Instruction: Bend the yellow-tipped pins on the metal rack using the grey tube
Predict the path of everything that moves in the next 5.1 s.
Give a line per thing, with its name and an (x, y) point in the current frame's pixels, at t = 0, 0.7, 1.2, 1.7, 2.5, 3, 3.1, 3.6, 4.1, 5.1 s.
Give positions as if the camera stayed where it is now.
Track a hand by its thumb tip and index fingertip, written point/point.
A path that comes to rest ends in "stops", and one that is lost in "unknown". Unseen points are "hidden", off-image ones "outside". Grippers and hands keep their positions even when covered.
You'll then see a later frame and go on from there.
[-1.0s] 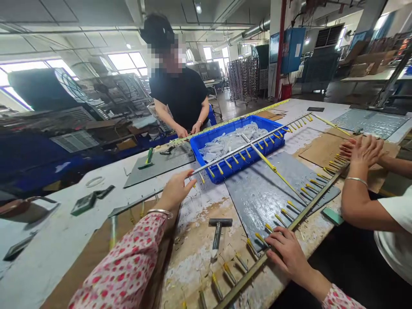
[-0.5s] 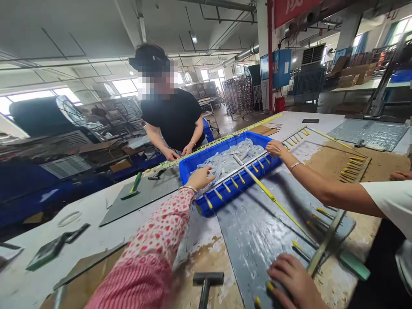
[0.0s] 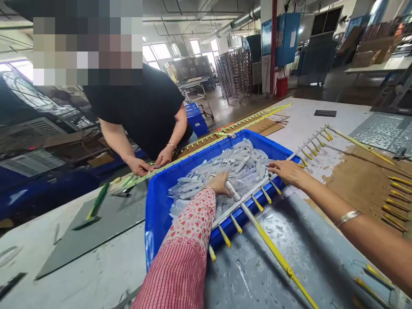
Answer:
bunch of translucent plastic pieces: hidden (230, 186) (207, 190) outside hidden outside outside hidden hidden outside
left hand: (230, 195)/(231, 172) (233, 196)/(234, 184) (211, 191)/(211, 181) outside/(120, 299) outside outside outside unknown
right hand: (268, 172)/(266, 170) (270, 157)/(267, 164) unknown

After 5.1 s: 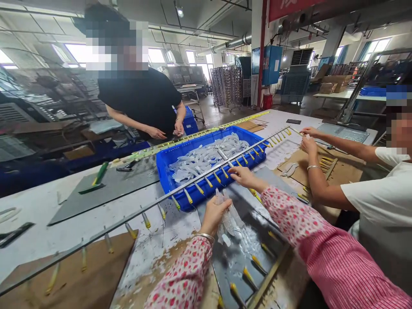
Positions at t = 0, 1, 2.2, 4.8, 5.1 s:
bunch of translucent plastic pieces: (228, 220) (232, 208) (242, 217) (232, 240) (230, 230)
translucent plastic piece: (250, 191) (243, 186) (249, 207) hidden (252, 209)
translucent plastic piece: hidden hidden hidden (235, 225) (234, 210)
left hand: (233, 200)/(228, 199) (236, 190)/(231, 190) (248, 196)/(242, 197) (235, 209)/(234, 210) (231, 205)/(229, 203)
right hand: (231, 176)/(227, 175) (222, 175)/(219, 175) (269, 234)/(263, 229) unknown

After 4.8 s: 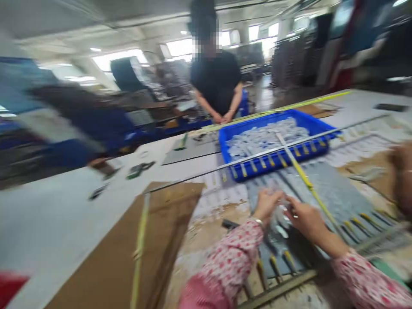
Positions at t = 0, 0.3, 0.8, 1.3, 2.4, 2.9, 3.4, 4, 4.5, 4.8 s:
bunch of translucent plastic pieces: (279, 218) (278, 209) (270, 202) (269, 199) (282, 208) (289, 216) (286, 211) (291, 219) stops
translucent plastic piece: (285, 207) (285, 193) (284, 175) (284, 176) (290, 206) (295, 210) (293, 210) stops
left hand: (289, 192)/(285, 193) (283, 188)/(279, 185) (279, 185)/(276, 183) (279, 184)/(277, 182) (293, 188)/(287, 189) (302, 196)/(293, 196) (297, 191)/(289, 192) (303, 197)/(293, 197) stops

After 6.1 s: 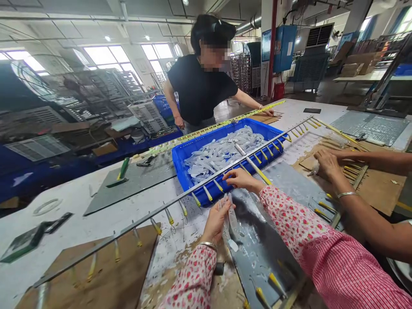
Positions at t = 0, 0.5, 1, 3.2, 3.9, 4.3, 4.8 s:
bunch of translucent plastic pieces: (231, 223) (230, 221) (229, 219) hidden (235, 230) (227, 230) (222, 221)
translucent plastic piece: (250, 202) (249, 200) (250, 200) (256, 226) (258, 222) stops
translucent plastic piece: hidden hidden hidden hidden (237, 232) (239, 210) (240, 207)
right hand: (227, 183)/(222, 182) (225, 183)/(222, 181) (226, 183)/(221, 181) (276, 256)/(272, 251) (242, 241)/(238, 226) (220, 188)/(214, 187) (219, 187)/(214, 186)

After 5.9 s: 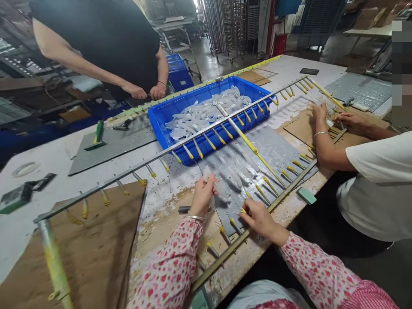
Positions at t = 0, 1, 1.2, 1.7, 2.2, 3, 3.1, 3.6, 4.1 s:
bunch of translucent plastic pieces: (210, 185) (214, 188) (216, 189) (207, 187) (195, 194) (199, 197) (201, 197) (206, 193) (212, 197)
translucent plastic piece: hidden hidden hidden hidden (211, 177) (215, 183) (213, 194) (220, 206) (222, 206)
left hand: (218, 172)/(217, 179) (219, 174)/(219, 181) (222, 177)/(221, 183) (207, 172)/(206, 175) (192, 174)/(197, 174) (197, 171)/(201, 174) (199, 171)/(202, 175) (204, 173)/(205, 178) (208, 177)/(209, 182)
right hand: (241, 212)/(244, 214) (240, 210)/(243, 212) (239, 210)/(243, 211) (236, 198)/(236, 195) (188, 157)/(182, 156) (192, 163)/(187, 163) (204, 183)/(205, 187) (233, 224)/(227, 220) (232, 220)/(225, 217)

